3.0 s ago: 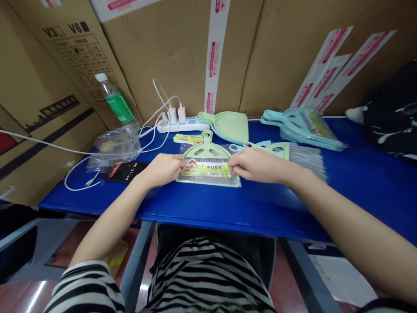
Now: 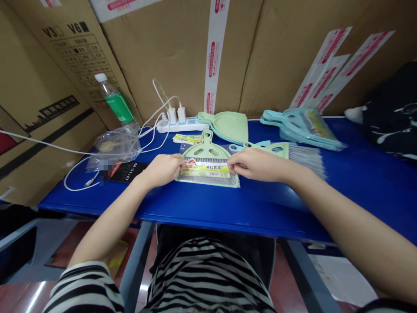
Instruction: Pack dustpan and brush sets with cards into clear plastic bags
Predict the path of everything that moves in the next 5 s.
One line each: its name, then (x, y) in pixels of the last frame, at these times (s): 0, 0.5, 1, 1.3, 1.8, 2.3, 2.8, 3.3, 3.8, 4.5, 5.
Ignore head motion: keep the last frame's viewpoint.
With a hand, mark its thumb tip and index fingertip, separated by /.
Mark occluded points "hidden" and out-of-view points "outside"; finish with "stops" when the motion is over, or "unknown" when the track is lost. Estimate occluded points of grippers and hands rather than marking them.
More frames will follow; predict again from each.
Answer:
left hand: (175, 166)/(179, 173) (175, 165)/(179, 169) (177, 165)/(182, 170) (182, 170)/(195, 174) (178, 168)/(188, 174) (181, 168)/(183, 175) (187, 174)/(202, 175) (184, 171)/(196, 174) (179, 169)/(188, 174) (181, 169)/(189, 174) (182, 170)/(194, 174)
right hand: (236, 168)/(238, 177) (236, 167)/(235, 177) (236, 167)/(236, 177) (236, 168)/(235, 177) (236, 168)/(236, 177) (234, 168)/(235, 178) (223, 174)/(207, 177) (230, 171)/(221, 179) (234, 169)/(230, 179) stops

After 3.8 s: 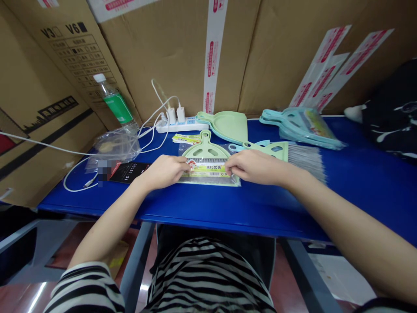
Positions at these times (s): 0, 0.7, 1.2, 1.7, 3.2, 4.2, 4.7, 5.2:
left hand: (179, 169)/(188, 174) (181, 169)/(188, 174) (181, 171)/(194, 174) (183, 173)/(200, 174) (177, 168)/(178, 178) stops

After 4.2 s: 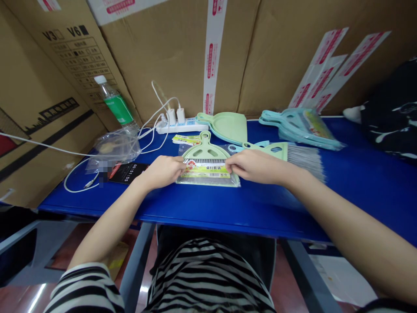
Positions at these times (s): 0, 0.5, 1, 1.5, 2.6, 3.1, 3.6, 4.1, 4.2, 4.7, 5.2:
left hand: (177, 168)/(177, 178) (177, 168)/(178, 178) (177, 169)/(177, 178) (177, 168)/(177, 177) (184, 174)/(202, 174) (179, 170)/(189, 175) (179, 168)/(180, 177) (178, 168)/(179, 178) (178, 168)/(179, 177) (175, 166)/(176, 168) (175, 170)/(175, 177)
right hand: (233, 167)/(232, 176) (233, 167)/(232, 177) (233, 167)/(232, 176) (233, 168)/(231, 178) (225, 173)/(208, 176) (232, 169)/(223, 178) (234, 168)/(231, 178) (235, 169)/(236, 178) (234, 169)/(235, 178) (230, 164)/(227, 169) (223, 162)/(220, 160)

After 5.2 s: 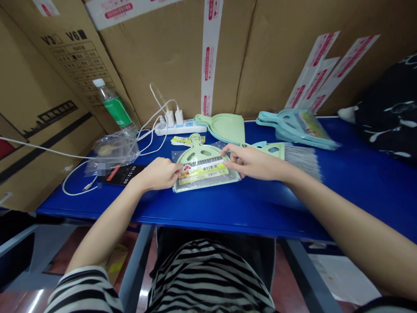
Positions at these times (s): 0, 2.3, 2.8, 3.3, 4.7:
bagged green dustpan and brush set with card: (203, 166) (300, 115) (301, 114) (302, 113) (288, 114)
stack of bagged blue dustpan sets: (298, 129) (298, 129) (298, 129) (290, 126) (279, 126)
left hand: (174, 172)/(174, 179) (181, 177)/(193, 179) (181, 177)/(193, 178) stops
right hand: (221, 163)/(219, 161) (278, 122)/(281, 118) unknown

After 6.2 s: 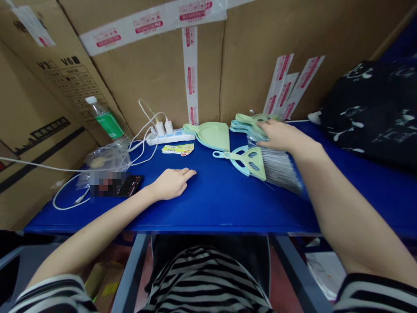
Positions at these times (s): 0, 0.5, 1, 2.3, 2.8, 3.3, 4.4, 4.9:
green dustpan: (212, 135) (213, 133) (213, 134) (190, 173) (198, 184) (206, 190) stops
green brush with grey bristles: (261, 163) (261, 163) (261, 166) (245, 174) (224, 186) (218, 190) (207, 190) (203, 186)
stack of bagged blue dustpan sets: (256, 132) (261, 139) stops
left hand: (182, 181)/(194, 175) (204, 152)/(211, 148) (206, 143)/(211, 145) (188, 196)/(188, 197) (200, 205)/(199, 208) (186, 175)/(184, 177) (183, 170)/(175, 179) (185, 174)/(180, 181)
right hand: (254, 142)/(252, 127) (249, 138)/(243, 139) (246, 153)/(241, 155) (222, 166)/(222, 167) (203, 179)/(200, 178) (195, 179)/(191, 179) (197, 184)/(188, 171) (194, 189)/(183, 169)

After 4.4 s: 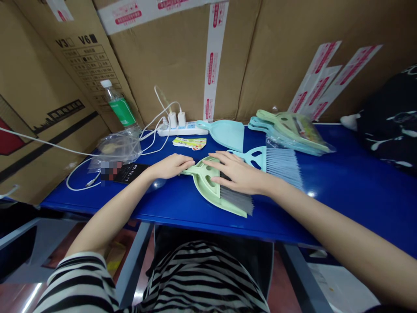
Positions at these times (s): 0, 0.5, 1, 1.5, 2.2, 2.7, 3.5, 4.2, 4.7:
green brush with grey bristles: (218, 188) (214, 183) (213, 183) stops
right hand: (208, 179)/(199, 165) (205, 185)/(194, 163) (204, 186)/(193, 160) (205, 185)/(194, 161) (204, 189)/(193, 163) (211, 189)/(204, 161) (227, 180)/(221, 176) (240, 178)/(242, 179) (234, 175)/(239, 173)

